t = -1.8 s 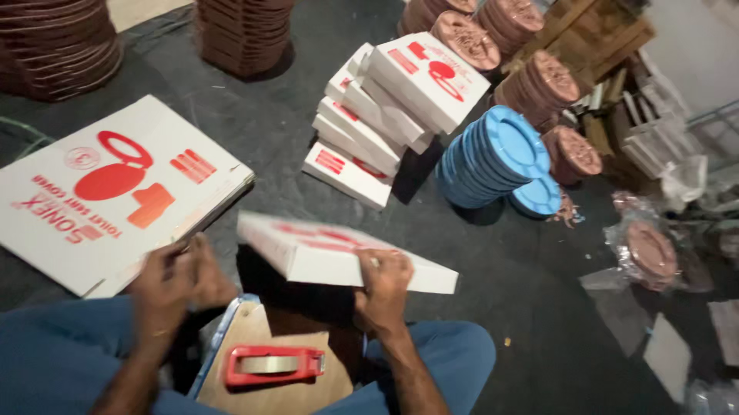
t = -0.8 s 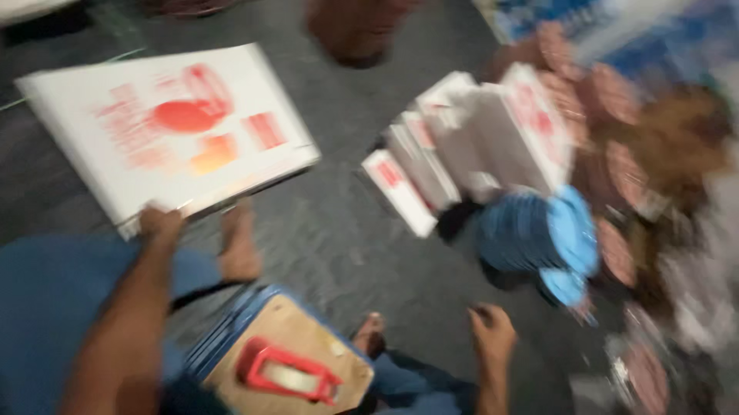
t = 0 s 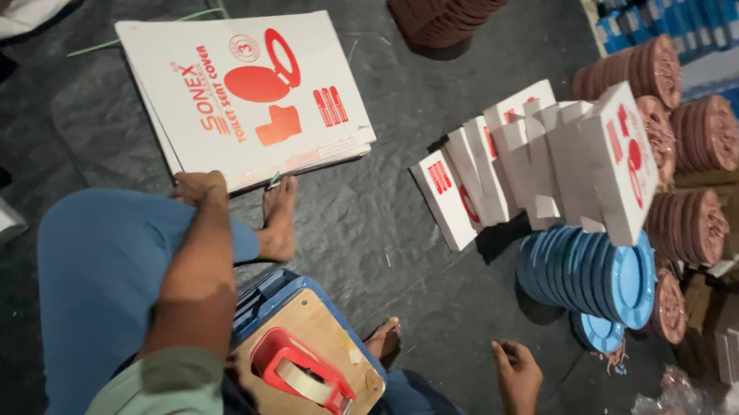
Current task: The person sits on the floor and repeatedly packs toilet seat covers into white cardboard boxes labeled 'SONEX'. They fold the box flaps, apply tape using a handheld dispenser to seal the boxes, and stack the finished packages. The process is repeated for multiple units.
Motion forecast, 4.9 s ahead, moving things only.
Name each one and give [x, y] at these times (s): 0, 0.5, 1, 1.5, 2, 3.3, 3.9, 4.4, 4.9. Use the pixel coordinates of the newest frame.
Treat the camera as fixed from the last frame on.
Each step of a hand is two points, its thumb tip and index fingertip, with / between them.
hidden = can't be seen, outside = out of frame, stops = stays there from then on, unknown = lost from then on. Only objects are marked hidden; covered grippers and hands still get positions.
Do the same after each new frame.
white SONEX cardboard box: [248, 98] [321, 102] [433, 280] [497, 380] [461, 350] [430, 309] [415, 317] [397, 301] [397, 305]
left hand: [210, 181]/[182, 181] [303, 154]/[304, 156] [377, 248]/[379, 288] [422, 295]/[422, 267] [387, 228]/[391, 216] [431, 310]/[464, 289] [434, 333]/[441, 334] [454, 367]/[457, 360] [421, 381]/[425, 376]
right hand: [494, 344]/[500, 345] [457, 339]/[462, 334] [440, 350]/[459, 313] [530, 358]/[541, 352] [491, 349]/[501, 330] [461, 291]/[452, 286] [452, 310]/[467, 316] [408, 257]/[424, 262] [401, 234]/[416, 245]

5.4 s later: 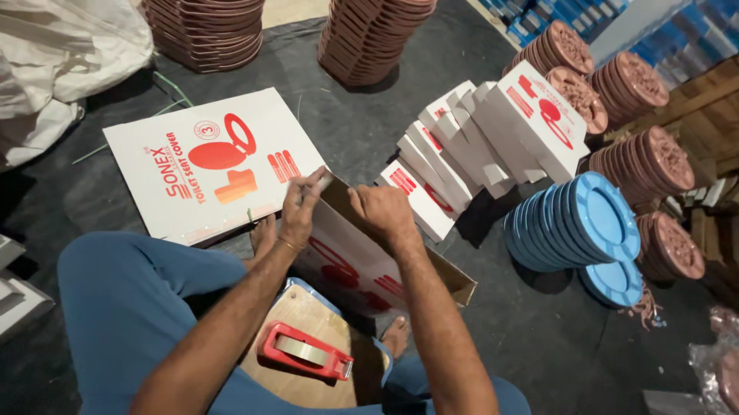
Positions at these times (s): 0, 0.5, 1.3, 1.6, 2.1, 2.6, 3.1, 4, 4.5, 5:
white SONEX cardboard box: [360, 256] [365, 240] [369, 240] [368, 245] [377, 245] [364, 231] [367, 231] [374, 237] [368, 232] [377, 212]
left hand: [317, 191]/[315, 186] [325, 200]/[315, 173] [316, 179]/[306, 156] [297, 181]/[309, 186] [385, 248]/[395, 206] [400, 245]/[421, 217] [404, 244]/[419, 210] [408, 257]/[430, 224] [399, 246]/[418, 217] [355, 219]/[356, 191]
right hand: [350, 193]/[365, 202] [396, 207]/[410, 194] [449, 257]/[466, 256] [474, 270]/[460, 266] [494, 269]/[460, 277] [422, 294]/[419, 300] [337, 368]/[339, 366] [427, 246]/[420, 255] [389, 271]/[398, 278] [339, 347]/[339, 349]

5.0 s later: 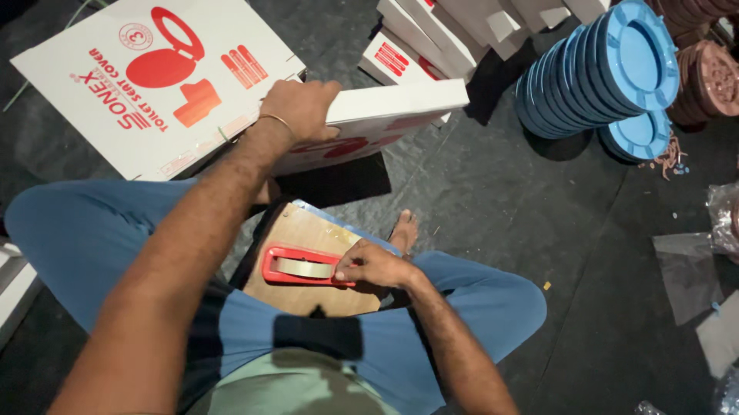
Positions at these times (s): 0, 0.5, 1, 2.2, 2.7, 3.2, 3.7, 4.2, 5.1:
white SONEX cardboard box: [360, 122] [357, 126] [362, 124] [371, 139] outside outside hidden hidden hidden
white SONEX cardboard box: [159, 81] [159, 81] [159, 81] [159, 81] [159, 81] [159, 81] [159, 81] [153, 45] [178, 17]
left hand: [334, 136]/[329, 98] [334, 138]/[325, 104] [338, 143]/[329, 114] [344, 162]/[343, 129] outside outside [91, 124]/[69, 110] [156, 144]/[128, 157] [192, 118]/[198, 122]
right hand: [341, 277]/[342, 276] [372, 276]/[378, 278] [385, 224]/[390, 225] [391, 182]/[415, 195] unknown

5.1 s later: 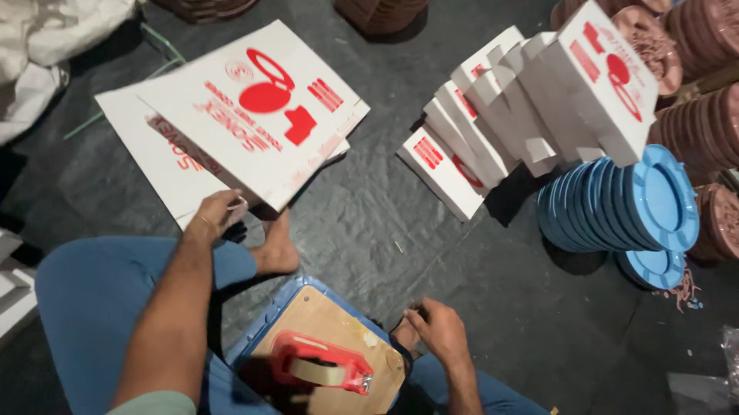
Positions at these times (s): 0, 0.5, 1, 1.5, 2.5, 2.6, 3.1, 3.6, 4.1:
white SONEX cardboard box: [256, 110] [280, 105] [284, 99] [398, 147] [399, 317] [399, 312] [397, 314] [393, 313] [360, 304]
left hand: [237, 191]/[241, 194] [301, 218]/[301, 214] [282, 209]/[276, 197] [360, 102]/[378, 95] [408, 308]/[443, 274] [405, 307]/[440, 278] [402, 306]/[435, 278] [401, 307]/[417, 298] [420, 350]/[423, 350]
right hand: [406, 311]/[416, 308] [408, 311]/[416, 305] [409, 313]/[420, 305] [425, 308]/[450, 290] [440, 297]/[433, 294] [441, 299]/[434, 295] [439, 300]/[431, 298] [450, 293]/[453, 287] [419, 288]/[435, 291]

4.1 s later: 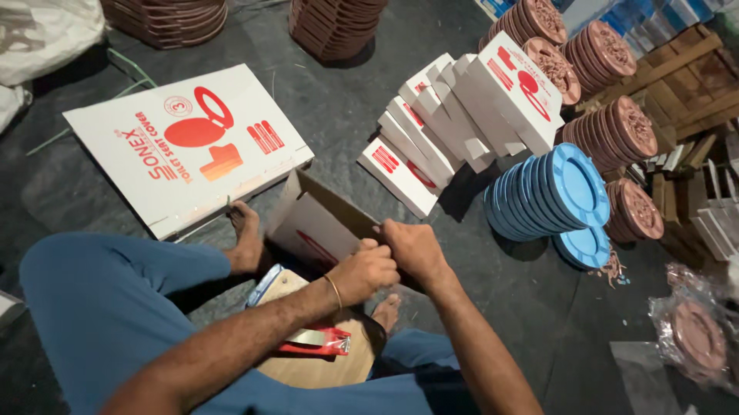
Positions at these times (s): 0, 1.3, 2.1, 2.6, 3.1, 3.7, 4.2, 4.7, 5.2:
white SONEX cardboard box: [335, 236] [360, 231] [363, 230] [351, 234] [361, 228] [358, 229] [365, 225] [364, 226] [378, 200]
left hand: [388, 285]/[391, 283] [308, 185]/[293, 178] [295, 167]/[303, 174] [388, 252]/[420, 227] [394, 242]/[418, 211] [393, 241]/[415, 207] [397, 245]/[424, 210] [398, 243]/[421, 215] [348, 205]/[352, 173]
right hand: [381, 236]/[394, 237] [443, 236]/[447, 231] [484, 242]/[453, 249] [461, 226]/[440, 236] [346, 353]/[338, 342] [365, 359]/[372, 361] [413, 240]/[409, 246] [404, 238]/[403, 250] [350, 331]/[345, 322]

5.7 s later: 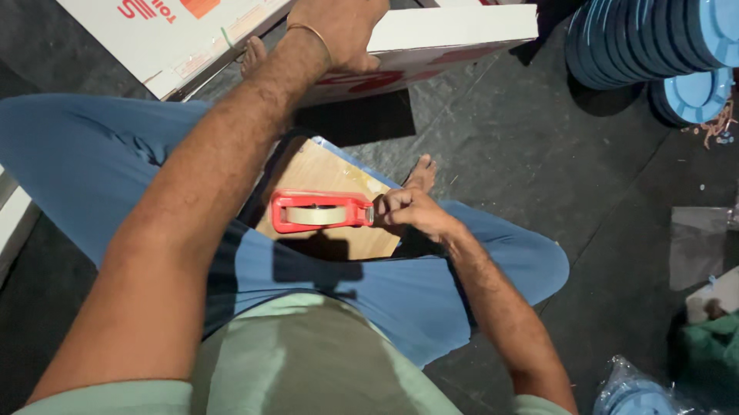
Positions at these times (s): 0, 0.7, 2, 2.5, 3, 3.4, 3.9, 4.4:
white SONEX cardboard box: [398, 48] [425, 59] [409, 64] hidden hidden hidden hidden hidden
white SONEX cardboard box: [167, 29] [167, 29] [167, 29] [167, 29] [167, 29] [167, 29] outside outside
left hand: [373, 65]/[375, 17] [382, 82]/[384, 45] [326, 83]/[315, 40] unknown
right hand: [386, 218]/[402, 217] [399, 113]/[400, 117] [456, 128]/[473, 146] unknown

